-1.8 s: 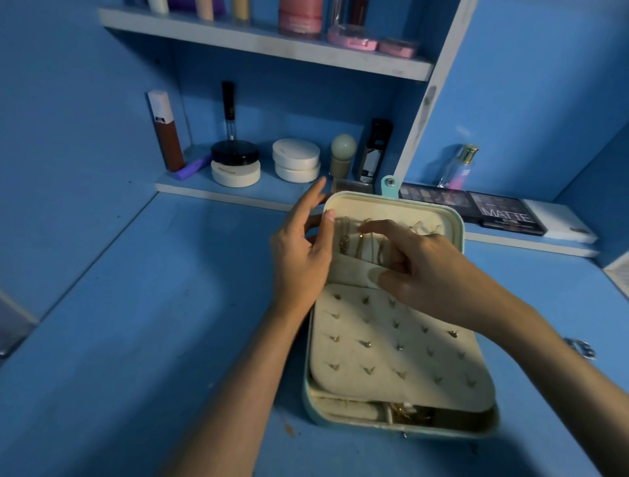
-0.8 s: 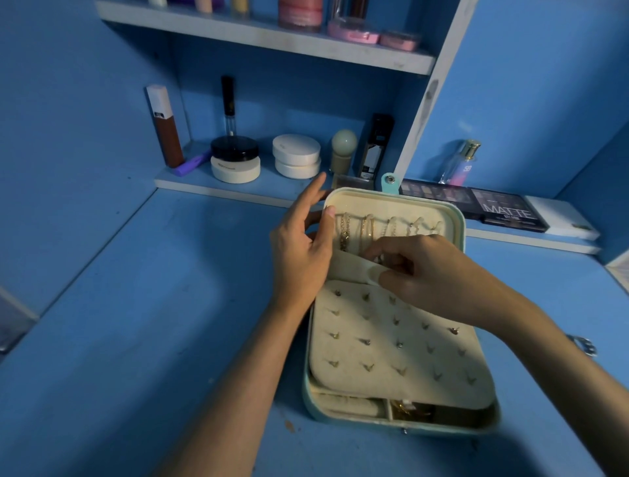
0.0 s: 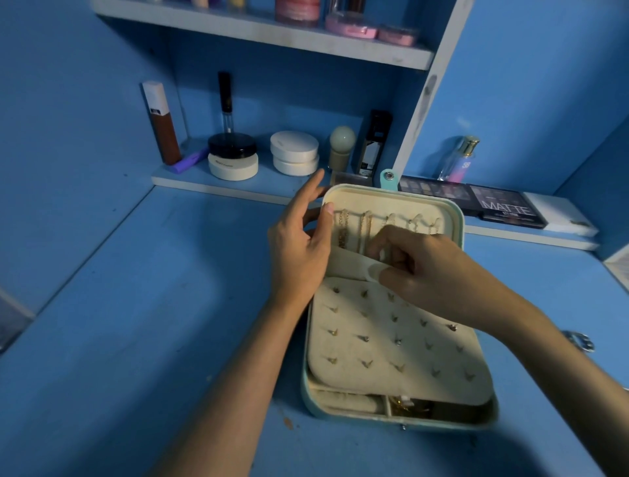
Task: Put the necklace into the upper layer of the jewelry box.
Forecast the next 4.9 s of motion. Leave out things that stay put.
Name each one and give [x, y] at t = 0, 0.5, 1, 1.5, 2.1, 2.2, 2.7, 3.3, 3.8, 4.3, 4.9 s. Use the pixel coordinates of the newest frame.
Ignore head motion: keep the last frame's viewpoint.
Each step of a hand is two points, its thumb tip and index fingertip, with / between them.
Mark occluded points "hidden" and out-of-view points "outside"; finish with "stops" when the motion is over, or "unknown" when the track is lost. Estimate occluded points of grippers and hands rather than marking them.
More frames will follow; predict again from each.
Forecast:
teal jewelry box: [394, 311] [394, 311] [394, 311] [390, 313] [393, 313] [395, 313] [403, 316] [403, 315] [403, 314] [401, 316] [389, 324]
left hand: [329, 203]/[314, 167] [327, 203]/[314, 168] [329, 203]/[316, 167] [340, 206]/[319, 169] [349, 208]/[338, 180] [351, 203]/[339, 178] [351, 188]/[348, 165] [374, 211]/[371, 162] [392, 201]/[378, 171] [381, 195]/[359, 165] [326, 211]/[334, 203]
right hand: [372, 265]/[367, 261] [373, 265]/[362, 258] [460, 210]/[450, 191] [434, 211]/[424, 212] [437, 205]/[435, 213] [449, 195]/[434, 207] [435, 212]/[441, 200] [432, 198]/[441, 189] [407, 202]/[423, 190] [402, 197]/[417, 191] [465, 285]/[447, 290]

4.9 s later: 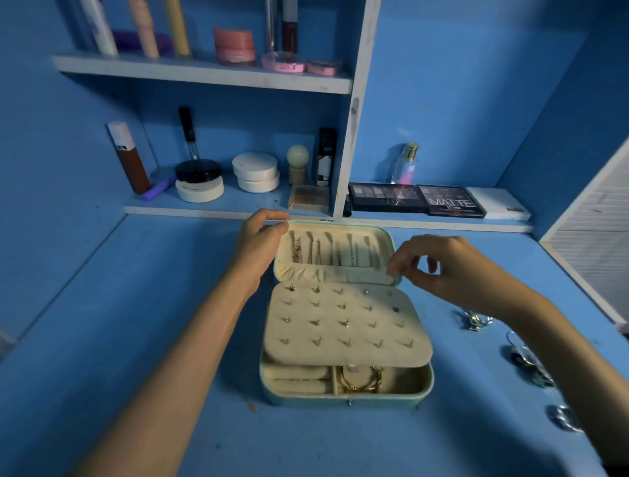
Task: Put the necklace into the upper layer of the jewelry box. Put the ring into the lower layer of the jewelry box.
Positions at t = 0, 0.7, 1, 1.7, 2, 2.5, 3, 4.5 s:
teal jewelry box: [344, 315] [344, 318] [345, 317] [344, 311] [355, 308] stops
left hand: [283, 220]/[290, 213] [282, 234]/[284, 224] [259, 235]/[275, 227] [297, 245]/[284, 225] [306, 247]/[288, 230] [376, 264]/[354, 216] [602, 433]/[578, 413] [454, 306]/[457, 298]
right hand: [406, 272]/[387, 278] [416, 300]/[403, 292] [410, 275]/[403, 277] [398, 258]/[395, 250] [402, 256]/[400, 245] [418, 260]/[411, 246] [539, 269]/[529, 263] [468, 270]/[469, 267]

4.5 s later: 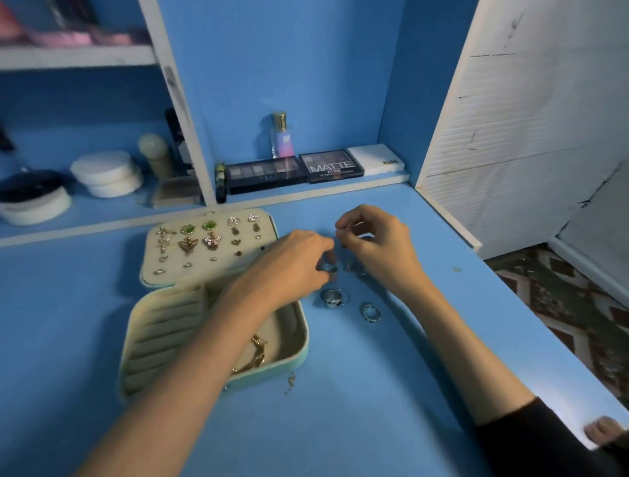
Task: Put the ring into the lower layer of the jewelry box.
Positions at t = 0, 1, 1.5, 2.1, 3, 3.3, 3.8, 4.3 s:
ring with round black stone: [328, 264] [158, 268] [164, 293] [166, 300] [159, 303] [147, 301] [159, 304] [160, 306]
silver flower ring: [346, 236] [177, 268] [181, 282] [185, 297] [179, 294] [186, 287] [181, 297] [180, 300]
left hand: [333, 270]/[336, 261] [158, 269]/[176, 249] [160, 293]/[176, 278] [164, 300]/[175, 289] [163, 307]/[168, 292] [152, 305]/[166, 287] [165, 307]/[170, 291] [165, 311]/[169, 300]
right hand: [339, 232]/[337, 229] [175, 280]/[168, 270] [168, 303]/[172, 295] [185, 307]/[181, 294] [190, 296]/[185, 294] [180, 296]/[181, 281] [197, 299]/[171, 299] [187, 304]/[186, 304]

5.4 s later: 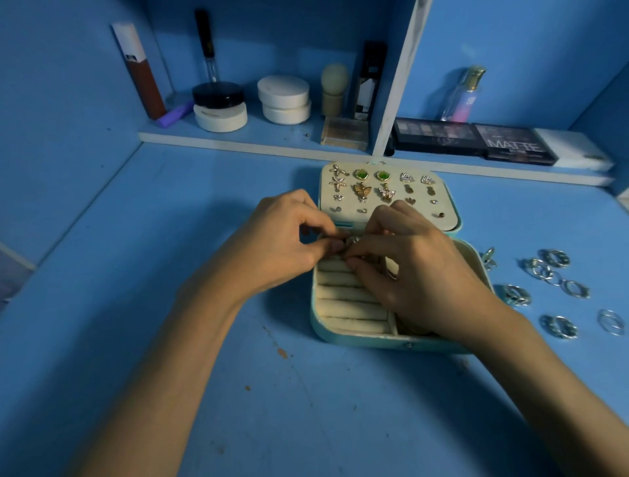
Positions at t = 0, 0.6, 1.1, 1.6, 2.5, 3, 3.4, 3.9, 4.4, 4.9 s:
wide silver ring with black pattern: [513, 294] [513, 294] [524, 295] [481, 231] [341, 241] [342, 253] stops
ornate silver ring: [488, 259] [488, 259] [488, 259] [488, 259] [393, 226] [391, 227] [379, 241] [377, 240] [375, 256] [366, 256]
left hand: [344, 245]/[350, 240] [358, 207]/[380, 201] [549, 289]/[547, 277] [489, 239]/[490, 238] [348, 247]/[362, 236] [346, 259]/[357, 242] [347, 252]/[356, 235] stops
right hand: [351, 254]/[348, 255] [455, 230]/[440, 231] [563, 249]/[540, 249] [503, 260]/[482, 238] [385, 234]/[371, 211] [391, 244]/[379, 208] [370, 248]/[370, 236] [383, 244]/[366, 232] [386, 255]/[359, 225] [368, 264]/[370, 262]

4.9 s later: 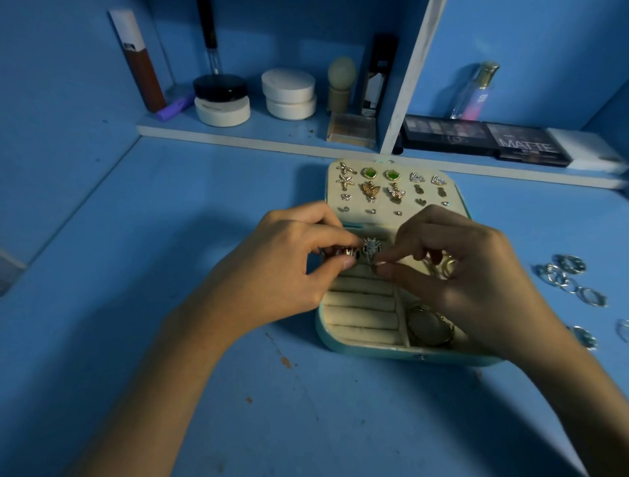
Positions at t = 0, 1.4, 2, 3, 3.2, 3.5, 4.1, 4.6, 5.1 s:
left hand: [356, 255]/[365, 236] [354, 255]/[364, 235] [351, 250]/[347, 230] [331, 278]/[327, 293] [333, 277]/[313, 296] [340, 253]/[345, 265] [356, 261]/[356, 259] [358, 242]/[369, 244] [533, 254]/[551, 250]
right hand: [378, 269]/[381, 267] [390, 261]/[385, 260] [360, 253]/[354, 234] [357, 259]/[342, 239] [356, 260]/[342, 253] [367, 258]/[343, 239] [376, 270]/[366, 261] [408, 239]/[386, 230] [589, 236]/[558, 225]

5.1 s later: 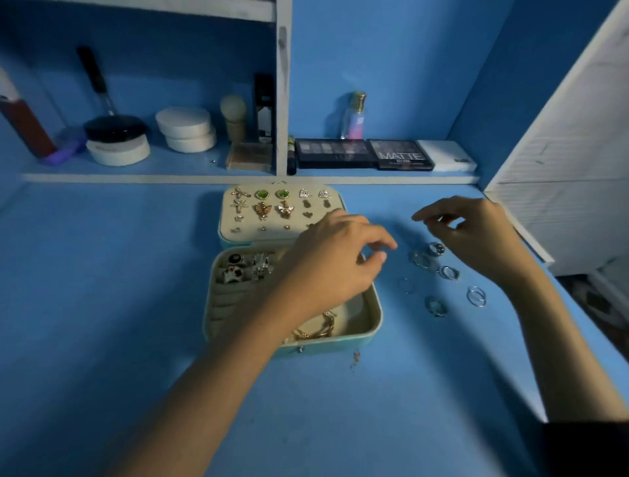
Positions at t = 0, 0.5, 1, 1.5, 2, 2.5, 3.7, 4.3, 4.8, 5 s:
slim silver ring: [422, 260] [420, 258] [377, 214] [249, 225] [238, 231] [219, 279] [232, 282] hidden hidden hidden
chunky silver band ring: [435, 249] [436, 241] [409, 217] [275, 224] [251, 235] [265, 254] [259, 248] [271, 275] [252, 294] [253, 294]
left hand: [383, 247]/[399, 241] [411, 260]/[428, 247] [370, 224]/[377, 222] [250, 238]/[250, 227] [239, 248]/[244, 217] [226, 276]/[234, 262] [244, 287]/[247, 279] [233, 305]/[244, 319] [224, 312]/[227, 328] [222, 313]/[221, 339]
right hand: [436, 225]/[411, 220] [435, 239]/[422, 230] [411, 222]/[398, 210] [277, 224]/[255, 220] [248, 241]/[245, 242] [259, 253]/[246, 252] [264, 251]/[251, 244] [269, 276]/[255, 267] [266, 293]/[249, 287] [269, 290]/[253, 288]

